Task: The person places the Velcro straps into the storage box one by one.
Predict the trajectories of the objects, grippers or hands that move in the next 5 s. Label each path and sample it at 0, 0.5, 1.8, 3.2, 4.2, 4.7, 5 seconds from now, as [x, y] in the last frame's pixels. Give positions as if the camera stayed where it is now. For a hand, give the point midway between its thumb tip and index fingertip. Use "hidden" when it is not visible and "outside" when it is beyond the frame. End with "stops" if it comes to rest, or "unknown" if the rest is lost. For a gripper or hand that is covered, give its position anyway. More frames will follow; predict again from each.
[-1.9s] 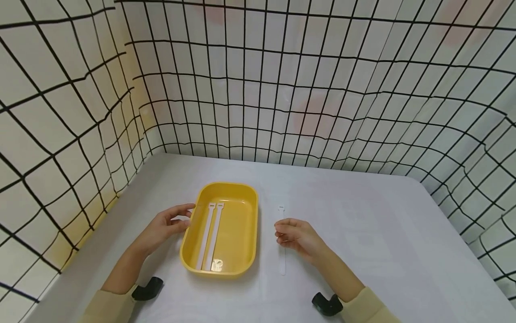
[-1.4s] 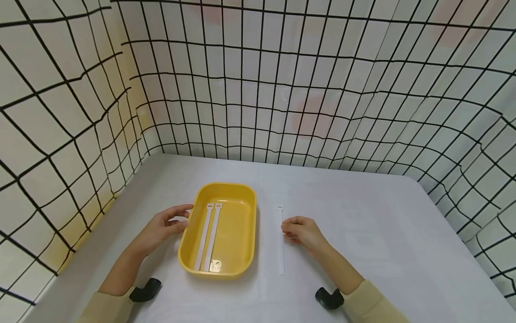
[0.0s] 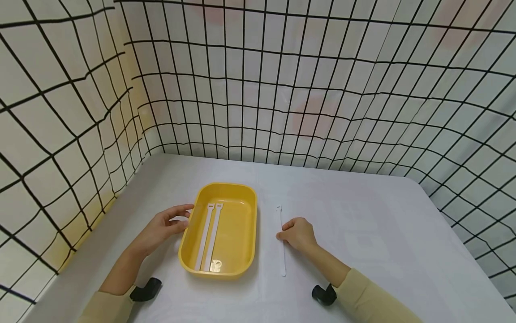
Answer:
white Velcro strap: [282, 240] [280, 235] [274, 223] [257, 212] [241, 214] [235, 214] [231, 213]
right hand: [283, 234] [283, 226] [277, 214] [260, 204] [245, 204] [240, 203] [236, 203]

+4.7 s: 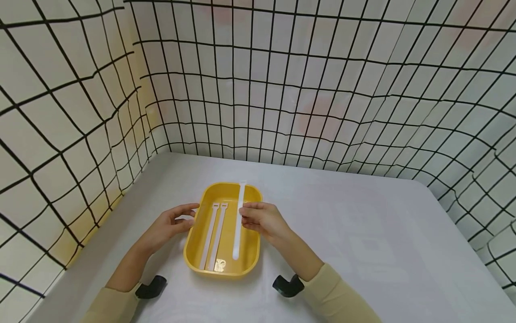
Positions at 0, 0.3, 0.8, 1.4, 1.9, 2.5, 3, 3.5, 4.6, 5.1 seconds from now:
white Velcro strap: [239, 220] [235, 219] [229, 218] [222, 221] [222, 223] [224, 231] [226, 236] stops
right hand: [244, 209] [240, 209] [234, 209] [226, 214] [226, 216] [229, 224] [232, 231] [235, 235] [231, 226] [223, 214]

